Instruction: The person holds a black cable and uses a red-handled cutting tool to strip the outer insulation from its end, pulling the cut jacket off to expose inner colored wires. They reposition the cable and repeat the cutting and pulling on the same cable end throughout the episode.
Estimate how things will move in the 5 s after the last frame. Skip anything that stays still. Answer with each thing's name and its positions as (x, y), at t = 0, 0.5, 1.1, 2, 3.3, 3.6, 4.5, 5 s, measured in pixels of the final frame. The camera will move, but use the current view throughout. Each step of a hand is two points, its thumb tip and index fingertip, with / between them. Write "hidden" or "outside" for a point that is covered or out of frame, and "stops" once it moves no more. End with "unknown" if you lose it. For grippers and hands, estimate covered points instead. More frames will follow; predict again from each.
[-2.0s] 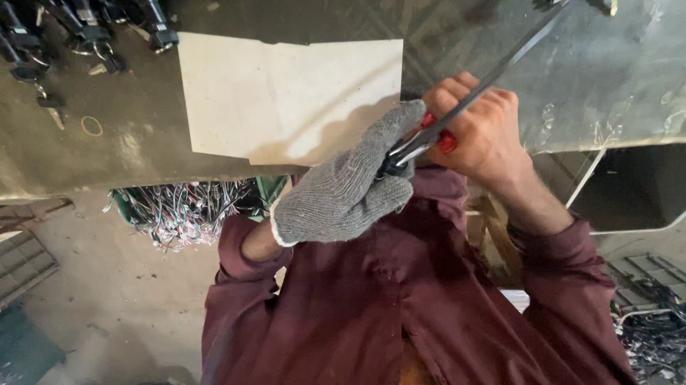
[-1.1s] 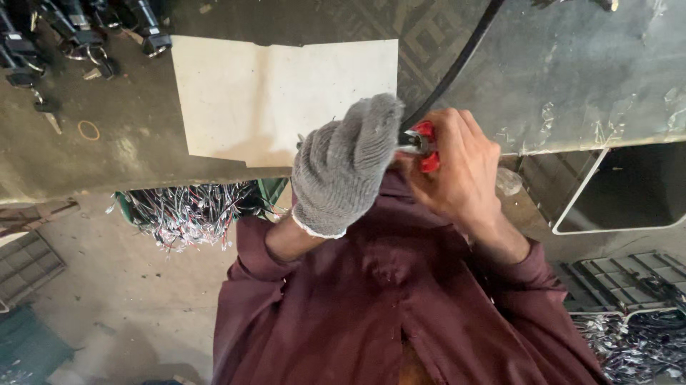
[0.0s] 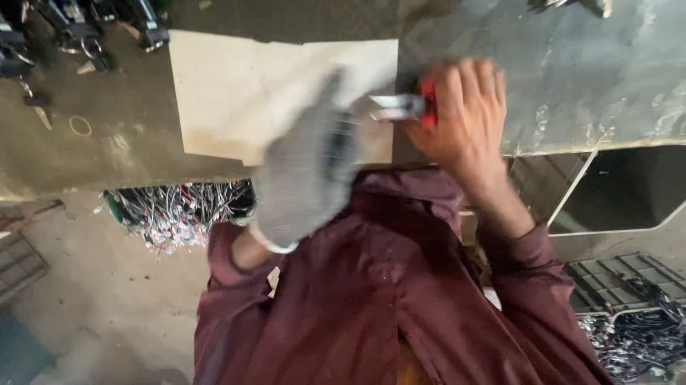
red-handled needle-nose pliers: (424, 105) (450, 72) stops
black key switch with cable: (343, 128) (94, 57) stops
black key switch with cable: hidden hidden (367, 176) (455, 148) (442, 143) (448, 136) (372, 109) (393, 139)
left hand: (342, 135)/(314, 77) (387, 128)/(365, 63) (377, 138)/(387, 128) (340, 150)/(344, 112) (370, 159)/(381, 133) (383, 147)/(396, 129) (374, 119)/(390, 101) (392, 159)/(380, 135)
right hand: (401, 121)/(436, 80) (559, 37)/outside (335, 223)/(335, 214) (384, 171)/(382, 152) (404, 167)/(395, 168) (413, 141)/(404, 138) (542, 61)/(503, 17) (408, 149)/(410, 113)

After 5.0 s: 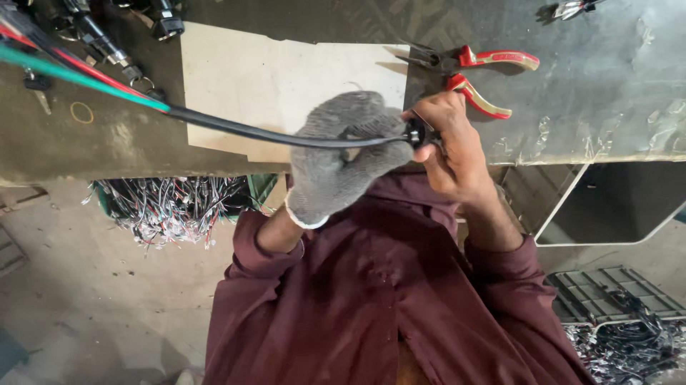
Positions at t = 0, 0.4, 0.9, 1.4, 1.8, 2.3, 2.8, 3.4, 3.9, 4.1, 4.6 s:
red-handled needle-nose pliers: (461, 70) (461, 70) (461, 70) (461, 70) (461, 70) (461, 70) (461, 70) (461, 140) (446, 132) (443, 137) (452, 154)
black key switch with cable: (399, 137) (405, 136) (396, 129) (407, 122) (417, 128) (403, 190) (363, 93) (418, 143) (422, 154) (412, 140) (421, 146)
left hand: (397, 157)/(386, 131) (402, 151)/(395, 122) (396, 140)/(393, 115) (383, 125)/(377, 89) (410, 147)/(402, 104) (399, 203)/(411, 173) (368, 118)/(378, 89) (392, 155)/(407, 129) (403, 194)/(403, 124) (412, 170)/(396, 107) (407, 160)/(406, 119)
right hand: (412, 148)/(417, 112) (413, 152)/(418, 115) (404, 148)/(399, 124) (415, 139)/(404, 113) (422, 144)/(409, 148) (410, 193)/(377, 153) (403, 155)/(437, 82) (429, 135)/(442, 122) (419, 123)/(442, 110) (430, 132)/(444, 110) (433, 142)/(457, 139)

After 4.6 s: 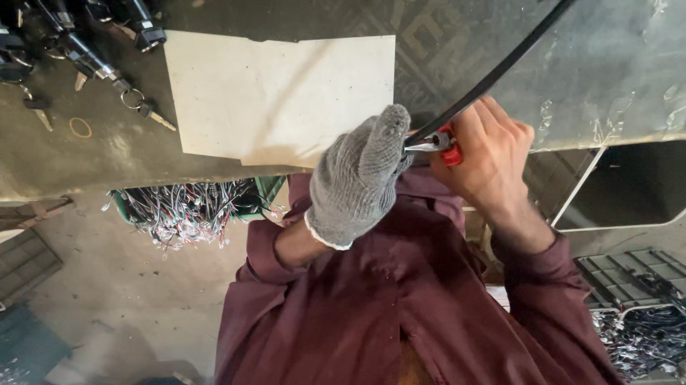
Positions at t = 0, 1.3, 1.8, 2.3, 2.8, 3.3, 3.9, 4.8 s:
red-handled needle-nose pliers: (449, 144) (447, 73) stops
black key switch with cable: (411, 139) (103, 46) stops
black key switch with cable: hidden hidden hidden hidden hidden (622, 112) (364, 95) (374, 141)
left hand: (403, 153)/(396, 111) (219, 89)/(113, 62) (395, 122)/(393, 88) (392, 129)/(395, 99) (404, 143)/(412, 120) (440, 155)/(443, 124) (401, 163)/(400, 141) (393, 165)/(395, 148)
right hand: (431, 131)/(455, 127) (425, 160)/(474, 107) outside/(468, 373) (527, 128)/(534, 115) (653, 36)/(666, 41) (584, 115)/(595, 111) (389, 132)/(390, 73) (418, 163)/(448, 162)

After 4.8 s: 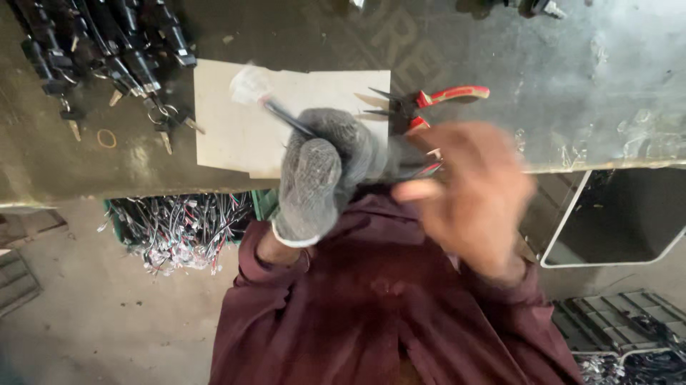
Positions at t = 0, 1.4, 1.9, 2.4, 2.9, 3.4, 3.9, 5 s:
red-handled needle-nose pliers: (422, 111) (422, 111) (422, 111) (422, 111) (422, 111) (422, 111) (422, 111) (451, 97)
black key switch with cable: (370, 163) (387, 145) (389, 157) (396, 147) (379, 156) (385, 143) (386, 150) (377, 129)
left hand: (386, 184)/(388, 169) (362, 166)/(355, 117) (397, 172)/(382, 145) (397, 164)/(389, 133) (386, 170)/(378, 152) (376, 153)/(366, 124) (394, 182)/(396, 142) (375, 150)/(382, 128)
right hand: (407, 176)/(432, 176) (405, 153)/(405, 123) (393, 170)/(397, 138) (407, 157)/(387, 148) (388, 161)/(387, 137) (398, 155)/(385, 137) (396, 166)/(380, 160) (443, 114)/(473, 90)

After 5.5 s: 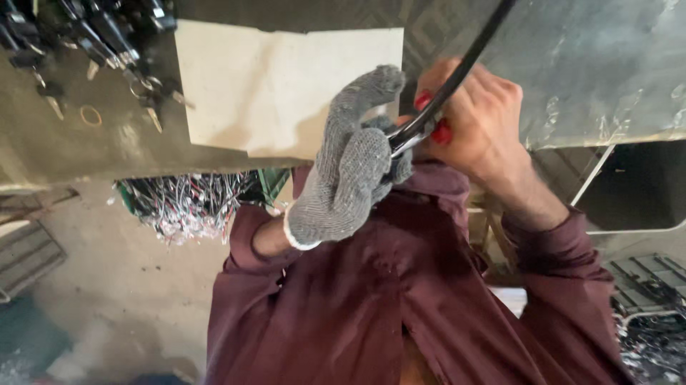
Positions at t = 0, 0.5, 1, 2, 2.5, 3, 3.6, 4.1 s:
red-handled needle-nose pliers: (432, 120) (428, 124) (435, 128) (440, 138) (437, 84) (472, 40) stops
black key switch with cable: (399, 139) (398, 131) (407, 142) (423, 155) (352, 106) outside stops
black key switch with cable: hidden hidden hidden hidden hidden hidden (539, 91) (383, 188)
left hand: (376, 144)/(392, 132) (407, 160)/(381, 94) (416, 165)/(391, 100) (409, 181)/(423, 116) (367, 105)/(337, 32) (371, 109)/(347, 48) (495, 139)/(486, 82) (347, 97)/(379, 96)
right hand: (404, 116)/(433, 95) (417, 124)/(423, 101) (412, 130)/(428, 109) (390, 123)/(428, 114) (423, 90)/(444, 71) unknown

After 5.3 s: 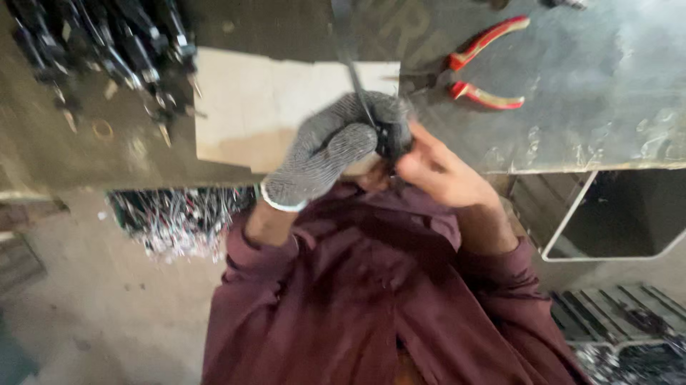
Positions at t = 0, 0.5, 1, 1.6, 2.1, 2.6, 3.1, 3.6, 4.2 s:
red-handled needle-nose pliers: (459, 76) (459, 76) (459, 76) (459, 76) (459, 76) (510, 123) (437, 142) (437, 163) (431, 177)
black key switch with cable: (381, 130) (398, 151) (409, 141) (400, 192) (384, 99) (416, 142) (405, 161) (409, 166) (424, 154)
left hand: (371, 145)/(388, 127) (390, 165)/(382, 141) (411, 159)/(407, 131) (402, 208)/(410, 186) (382, 123)/(389, 93) (399, 160)/(412, 135) (387, 197)/(391, 158) (411, 186)/(398, 131) (402, 169)/(401, 134)
right hand: (404, 142)/(395, 114) (410, 154)/(415, 125) (419, 147)/(409, 131) (414, 198)/(375, 167) (392, 153)/(426, 89) (442, 128)/(456, 107) (401, 135)/(438, 126) (420, 156)/(435, 142) (411, 172)/(428, 154)

